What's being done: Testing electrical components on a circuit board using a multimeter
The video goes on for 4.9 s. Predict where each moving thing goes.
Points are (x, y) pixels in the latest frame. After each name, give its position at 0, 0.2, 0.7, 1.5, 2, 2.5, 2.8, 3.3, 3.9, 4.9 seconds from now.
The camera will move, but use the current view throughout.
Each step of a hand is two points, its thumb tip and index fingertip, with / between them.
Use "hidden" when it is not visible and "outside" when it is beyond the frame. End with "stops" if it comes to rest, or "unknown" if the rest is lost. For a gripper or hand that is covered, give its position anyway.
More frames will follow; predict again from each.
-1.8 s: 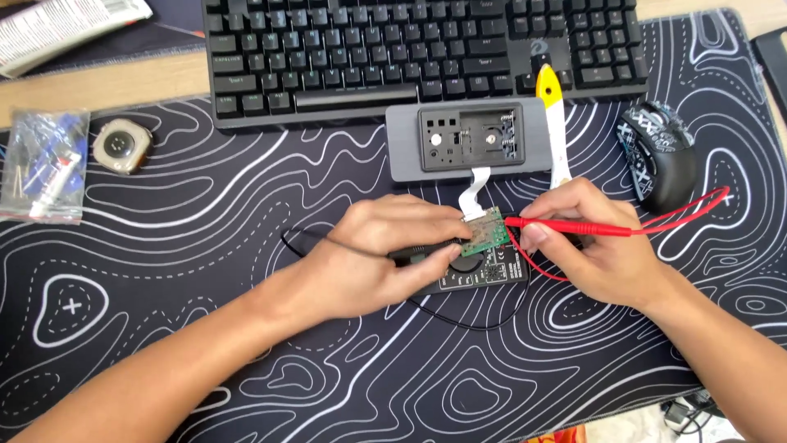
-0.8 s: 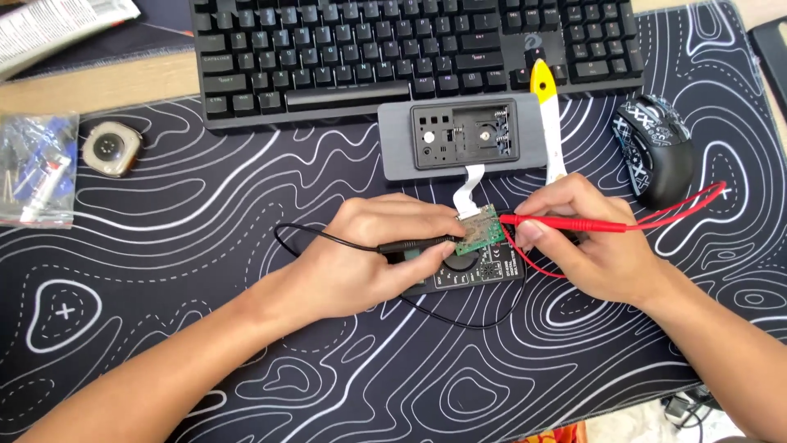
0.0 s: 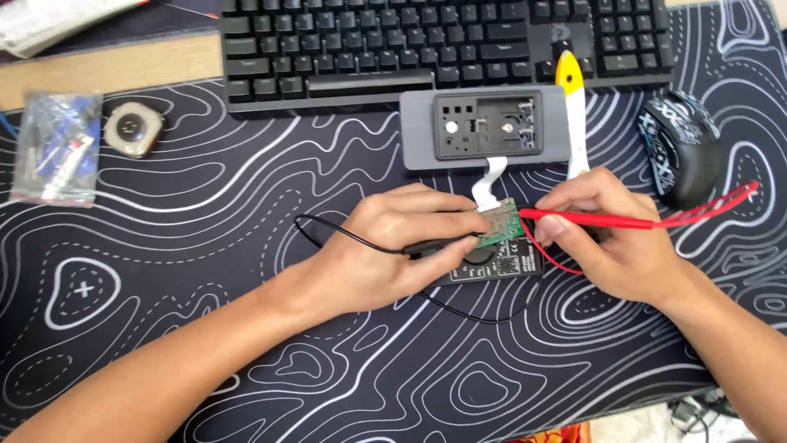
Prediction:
right hand: (548, 222)/(548, 208) (546, 222)/(544, 208) (542, 225)/(539, 208) (542, 229)/(539, 211) (543, 231)/(545, 214) (532, 234)/(531, 213) (534, 230)/(535, 210) stops

